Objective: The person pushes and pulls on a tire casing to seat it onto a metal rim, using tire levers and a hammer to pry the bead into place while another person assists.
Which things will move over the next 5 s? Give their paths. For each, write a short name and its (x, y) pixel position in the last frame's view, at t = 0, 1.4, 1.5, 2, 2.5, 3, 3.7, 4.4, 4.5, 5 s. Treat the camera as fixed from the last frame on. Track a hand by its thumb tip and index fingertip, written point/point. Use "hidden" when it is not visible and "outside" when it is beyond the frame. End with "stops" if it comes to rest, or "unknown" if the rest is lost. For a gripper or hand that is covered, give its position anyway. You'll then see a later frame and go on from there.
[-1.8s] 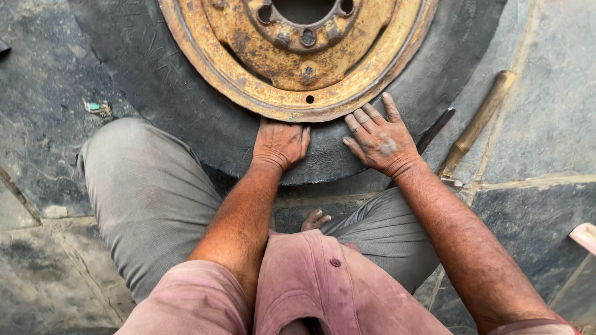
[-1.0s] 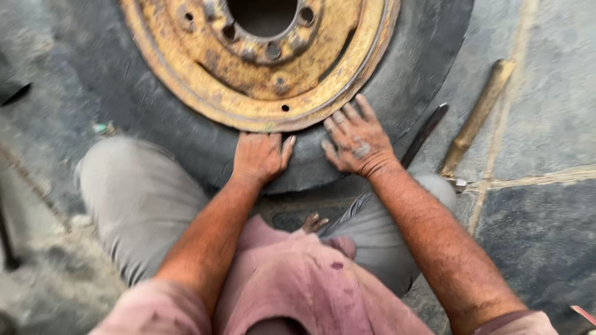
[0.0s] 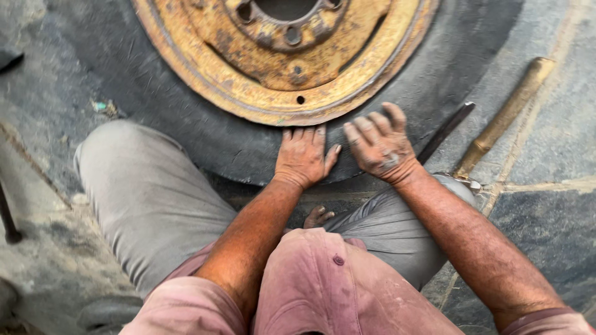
black tire on rusty yellow rim: (287, 51) (290, 64) (291, 65) (306, 65) (307, 68) (298, 70) (300, 65) (304, 69) (300, 69) (298, 70)
left hand: (338, 147)/(321, 119) (345, 161)/(343, 136) (345, 160)/(344, 134) (302, 125)/(294, 107) (264, 104)/(243, 84) (266, 101)/(245, 87) (265, 102)/(250, 85) (260, 99)/(239, 80) (259, 99)/(237, 82) (256, 101)/(237, 85)
right hand: (353, 140)/(347, 123) (338, 102)/(352, 86) (343, 98)/(357, 83) (363, 96)/(371, 75) (362, 100)/(371, 79) (360, 101)/(370, 76) (433, 192)/(437, 201) (352, 155)/(351, 139) (300, 163)/(302, 140) (284, 156)/(290, 129)

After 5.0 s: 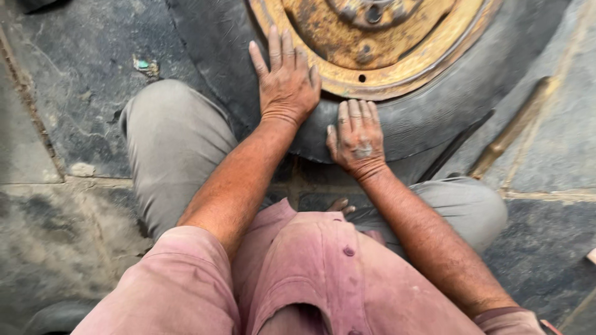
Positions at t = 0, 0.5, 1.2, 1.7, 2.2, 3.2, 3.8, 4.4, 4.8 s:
black tire on rusty yellow rim: (368, 42) (364, 57) (372, 36) (376, 33) (372, 27) (376, 20) (373, 25) (361, 35) (366, 31)
left hand: (314, 68)/(295, 47) (315, 68)/(295, 47) (317, 67)/(296, 37) (321, 65)/(298, 36) (324, 66)/(305, 32) (318, 97)/(316, 74) (313, 101)/(310, 80) (310, 97)/(311, 63) (308, 99)/(303, 72)
right hand: (330, 130)/(344, 102) (330, 130)/(344, 101) (318, 130)/(337, 95) (319, 118)/(335, 102) (321, 108)/(333, 98) (316, 112)/(321, 89) (313, 113)/(319, 100) (313, 135)/(328, 105) (338, 139)/(356, 107)

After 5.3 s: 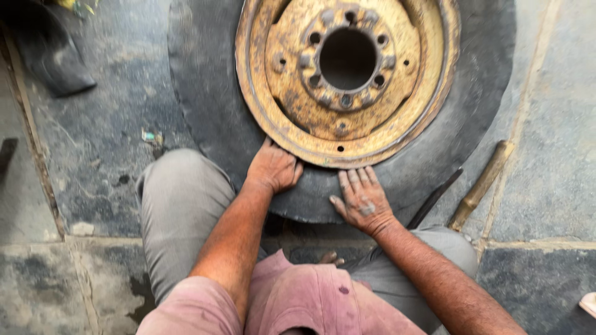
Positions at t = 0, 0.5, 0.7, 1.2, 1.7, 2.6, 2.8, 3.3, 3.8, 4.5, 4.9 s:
black tire on rusty yellow rim: (346, 84) (351, 82) (347, 83) (350, 100) (349, 113) (349, 112) (343, 109) (342, 104) (332, 114) stops
left hand: (304, 162)/(298, 142) (304, 164)/(302, 142) (305, 162)/(302, 145) (330, 176)/(316, 168) (331, 175)/(329, 152) (334, 175)/(333, 151) (334, 173)/(331, 148) (344, 176)/(328, 173) (341, 176)/(335, 165) (338, 178)/(332, 168) (337, 180)/(330, 174)
right hand: (332, 199)/(344, 169) (330, 196)/(342, 169) (331, 195)/(344, 166) (335, 198)/(344, 168) (335, 196)/(341, 174) (348, 188)/(359, 169) (348, 189)/(359, 165) (354, 183)/(360, 170) (347, 182)/(355, 169) (347, 180)/(356, 163) (346, 177)/(350, 166)

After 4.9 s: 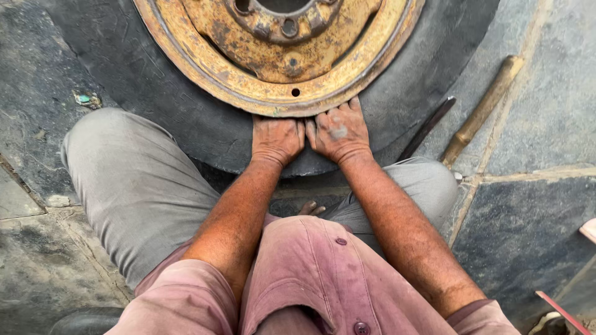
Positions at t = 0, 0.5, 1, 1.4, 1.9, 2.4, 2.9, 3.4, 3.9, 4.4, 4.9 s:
black tire on rusty yellow rim: (284, 48) (300, 54) (308, 63) (304, 64) (298, 52) (304, 32) outside outside (297, 14) (298, 24) (296, 30)
left hand: (300, 128)/(293, 122) (314, 118)/(308, 118) (304, 140)/(288, 127) (249, 110)/(237, 85) (249, 115)/(241, 87) (249, 117)/(238, 84) (247, 113)/(235, 80) (245, 111)/(233, 78) (246, 113)/(236, 80) stops
right hand: (307, 124)/(311, 110) (320, 118)/(324, 100) (326, 120)/(329, 95) (325, 120)/(334, 102) (324, 124)/(331, 103) (325, 125)/(335, 110) (321, 120)/(328, 101) (321, 119)/(330, 102) (321, 121)/(330, 106) stops

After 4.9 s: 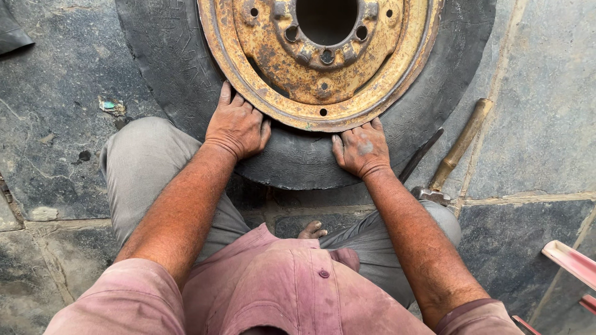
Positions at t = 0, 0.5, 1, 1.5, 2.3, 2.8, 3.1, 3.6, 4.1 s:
black tire on rusty yellow rim: (322, 58) (324, 60) (323, 60) (323, 65) (324, 70) (324, 72) (324, 67) (328, 60) (331, 67)

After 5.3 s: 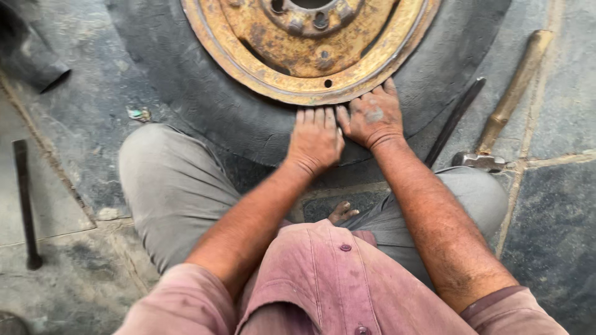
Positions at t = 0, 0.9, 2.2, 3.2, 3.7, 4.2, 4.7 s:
black tire on rusty yellow rim: (315, 45) (314, 48) (314, 47) (313, 41) (317, 34) (319, 34) (314, 17)
left hand: (344, 127)/(331, 103) (336, 111)/(331, 92) (331, 105)/(324, 107) (330, 109)/(322, 102) (330, 110)/(321, 105) (327, 114)/(320, 108) (328, 107)/(320, 89)
right hand: (339, 103)/(349, 81) (335, 103)/(339, 79) (331, 129)/(330, 99) (331, 128)/(332, 99) (333, 125)/(337, 99) (330, 125)/(334, 98) (329, 125)/(332, 101)

